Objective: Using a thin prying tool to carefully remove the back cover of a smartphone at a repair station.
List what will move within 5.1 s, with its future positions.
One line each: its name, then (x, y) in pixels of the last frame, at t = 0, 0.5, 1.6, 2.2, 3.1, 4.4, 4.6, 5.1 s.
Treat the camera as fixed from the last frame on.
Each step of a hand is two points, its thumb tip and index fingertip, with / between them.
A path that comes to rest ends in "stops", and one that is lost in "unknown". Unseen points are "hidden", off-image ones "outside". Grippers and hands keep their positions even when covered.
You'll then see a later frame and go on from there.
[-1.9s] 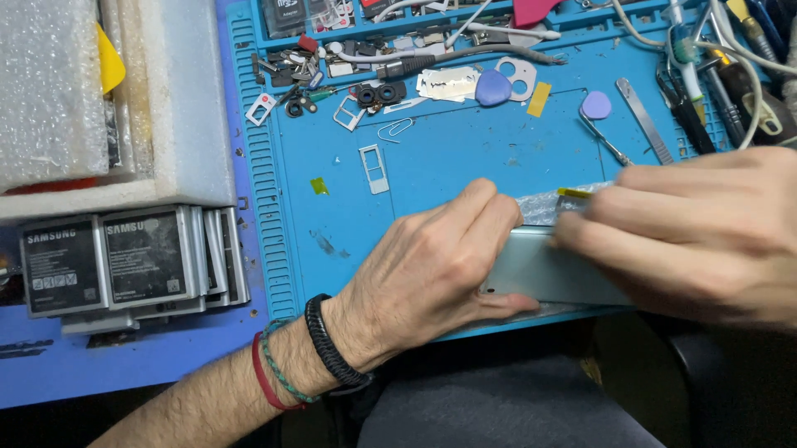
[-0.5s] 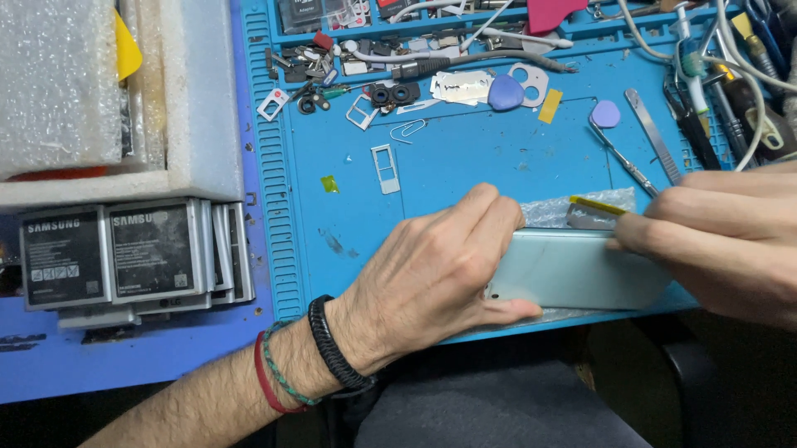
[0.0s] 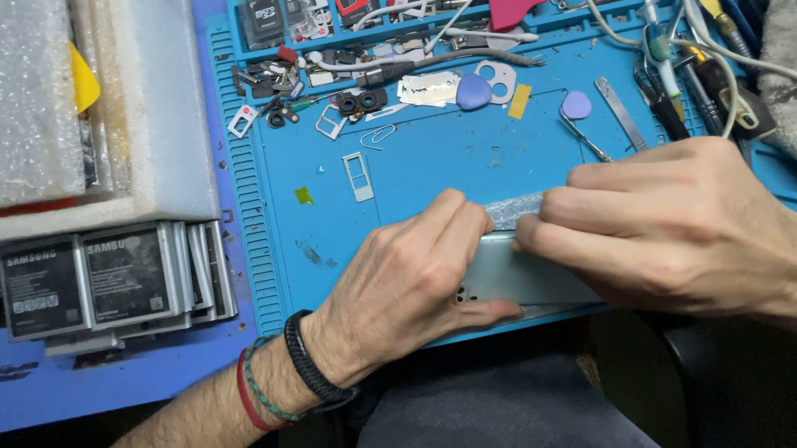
mint green smartphone: (536, 268) (547, 273) (548, 270) (549, 273) (529, 271) (558, 269) (558, 265) (570, 259)
thin metal prying tool: (598, 151) (598, 151) (598, 151) (598, 151) (598, 151) (598, 151) (598, 151) (673, 170)
left hand: (528, 309)/(473, 248) (535, 318)/(473, 254) (535, 315)/(477, 250) (531, 319)/(473, 250) (495, 320)/(501, 179) (515, 312)/(529, 221) (517, 311)/(532, 216) (525, 304)/(534, 212)
right hand: (552, 234)/(556, 232) (609, 243)/(580, 233) (642, 221)/(624, 223) (635, 252)/(625, 233) (576, 230)/(556, 223) (653, 111)/(648, 55) (654, 173)/(658, 137) (671, 227)/(679, 208)

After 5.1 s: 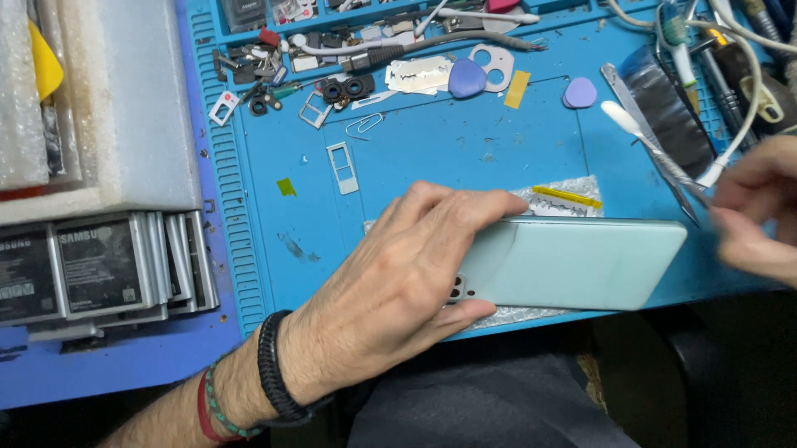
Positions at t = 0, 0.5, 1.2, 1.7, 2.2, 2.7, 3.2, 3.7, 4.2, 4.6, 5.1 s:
mint green smartphone: (554, 263) (540, 263) (534, 269) (535, 275) (538, 270) (529, 265) (562, 255) (582, 253) (582, 258) (555, 253) (556, 262)
thin metal prying tool: (673, 168) (648, 221) (570, 235) (538, 229) (444, 243) (486, 234) (560, 221) (582, 216) (522, 204) (495, 208) (498, 227)
left hand: (506, 308)/(516, 211) (498, 301)/(508, 206) (492, 311)/(494, 230) (492, 309)/(499, 237) (490, 316)/(483, 221) (510, 245)/(508, 235) (535, 219)/(537, 215) (579, 282)/(532, 205) (579, 274)/(529, 209) (558, 306)/(482, 185) (579, 315)/(485, 181)
right hand: (678, 227)/(689, 206) (728, 203)/(695, 189) (642, 244)/(623, 238) (662, 237)/(626, 214) (616, 227)/(606, 218) (639, 235)/(632, 218) (657, 234)/(645, 219) (663, 230)/(644, 225) (631, 222)/(630, 192) (628, 217)/(618, 196) (648, 206)/(644, 186)

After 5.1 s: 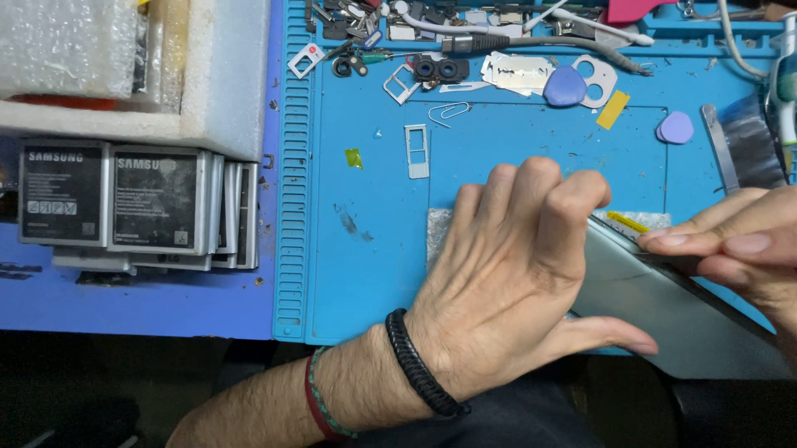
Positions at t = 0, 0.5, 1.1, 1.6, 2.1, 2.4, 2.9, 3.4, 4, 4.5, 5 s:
mint green smartphone: (650, 299) (659, 308) (646, 315) (657, 307) (695, 332) (707, 330) (715, 283) outside (573, 263) (576, 263) (583, 265)
thin metal prying tool: (679, 259) (668, 254) (683, 250) (688, 244) (706, 252) outside (787, 289) outside (721, 273) (740, 300) (727, 311)
left hand: (652, 356)/(594, 200) (628, 309)/(583, 181) (640, 309)/(579, 186) (664, 290)/(557, 117) (796, 420)/(644, 137) (759, 400)/(713, 134) (764, 376)/(739, 227) outside (596, 300)/(561, 273) (558, 280)/(542, 302) (607, 311)/(570, 330)
right hand: (728, 259)/(739, 240) (709, 273)/(715, 248) (730, 255)/(707, 239) (736, 253)/(703, 229) (729, 252)/(727, 247) (742, 287)/(777, 283) outside outside (638, 309)/(645, 240) (632, 309)/(650, 247) (637, 315)/(650, 249)

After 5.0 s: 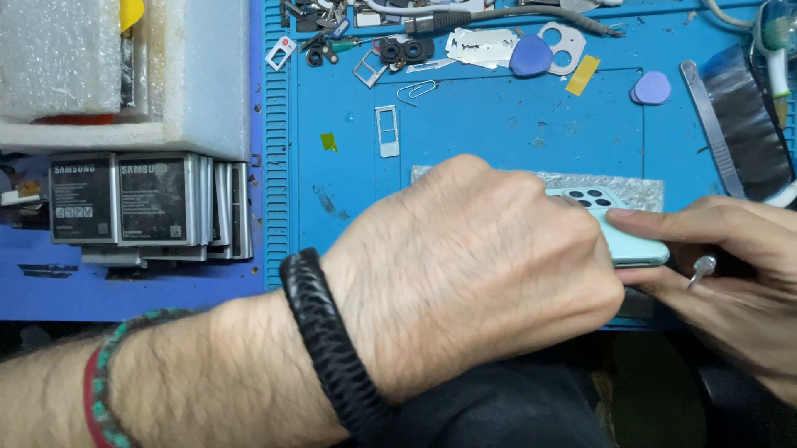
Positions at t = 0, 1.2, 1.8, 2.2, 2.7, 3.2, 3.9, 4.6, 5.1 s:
mint green smartphone: (548, 230) (510, 198) (507, 204) (507, 203) (507, 205) (508, 210) (515, 208) (522, 203) (515, 209)
thin metal prying tool: (701, 270) hidden (711, 271) (690, 270) (657, 261) (676, 269) (706, 263) (695, 265) (689, 266)
left hand: (562, 270)/(526, 290) (536, 192)/(541, 222) (546, 191)/(544, 223) (584, 184)/(544, 228) (576, 177)/(554, 212) (561, 181)/(557, 211) (610, 179)/(565, 225) (554, 179)/(565, 228) (582, 172)/(571, 224)

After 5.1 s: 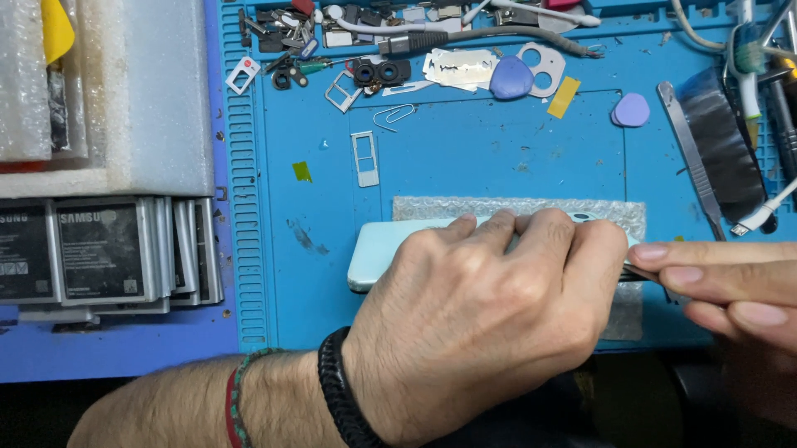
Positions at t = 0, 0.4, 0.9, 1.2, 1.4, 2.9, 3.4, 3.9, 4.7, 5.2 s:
thin metal prying tool: (666, 283) (745, 284) (680, 286) (736, 280) (717, 252) (717, 258) (678, 288) (719, 299) (678, 275) (664, 296)
left hand: (568, 215)/(560, 269) (545, 229)/(564, 271) (550, 226)/(555, 275) (527, 228)/(552, 271) (537, 213)/(547, 256) (552, 217)/(568, 262) (641, 226)/(571, 281) (565, 228)/(564, 279) (545, 226)/(556, 279) (567, 241)/(564, 285)
right hand: (736, 303)/(670, 277) (727, 269)/(738, 269) (734, 308)/(671, 271) (791, 296)/(740, 280) (756, 261)/(745, 250) (746, 260)/(686, 231) (733, 309)/(672, 272) (757, 343)/(723, 299) (678, 286)/(703, 276) (666, 316)/(679, 294)

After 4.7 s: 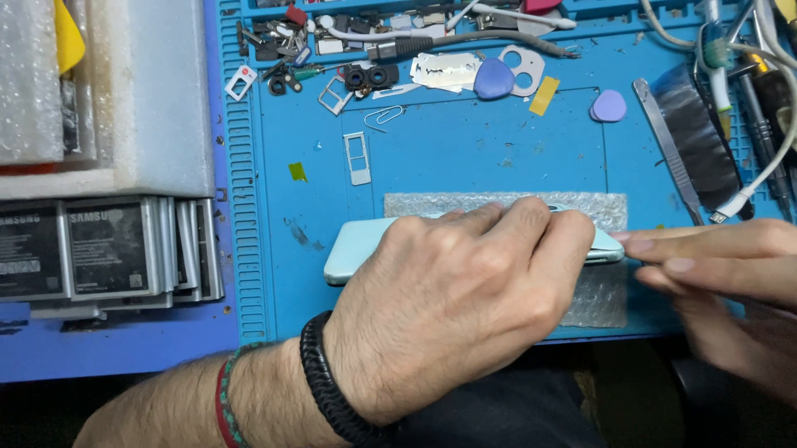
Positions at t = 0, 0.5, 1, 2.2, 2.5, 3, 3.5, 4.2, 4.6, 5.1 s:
mint green smartphone: (473, 246) (474, 251) (468, 252) (473, 250) (477, 251) (481, 254) (484, 255) (458, 269) (455, 272) (459, 260)
thin metal prying tool: (654, 264) (637, 283) (661, 275) (664, 263) (668, 241) (712, 238) (711, 279) (574, 326) (616, 361) (637, 326)
left hand: (516, 215)/(527, 264) (537, 228)/(535, 269) (544, 215)/(545, 252) (517, 205)/(536, 247) (513, 206)/(533, 251) (526, 208)/(538, 245) (542, 212)/(541, 267) (575, 345)/(548, 259) (575, 314)/(548, 262) (610, 270)/(533, 302)
right hand: (655, 275)/(675, 263) (641, 303)/(649, 279) (757, 300)/(676, 267) (736, 310)/(736, 277) (726, 262)/(735, 245) (680, 222)/(661, 223) (681, 282)/(700, 266) (611, 383)/(572, 323) (631, 380)/(581, 315) (653, 340)/(590, 307)

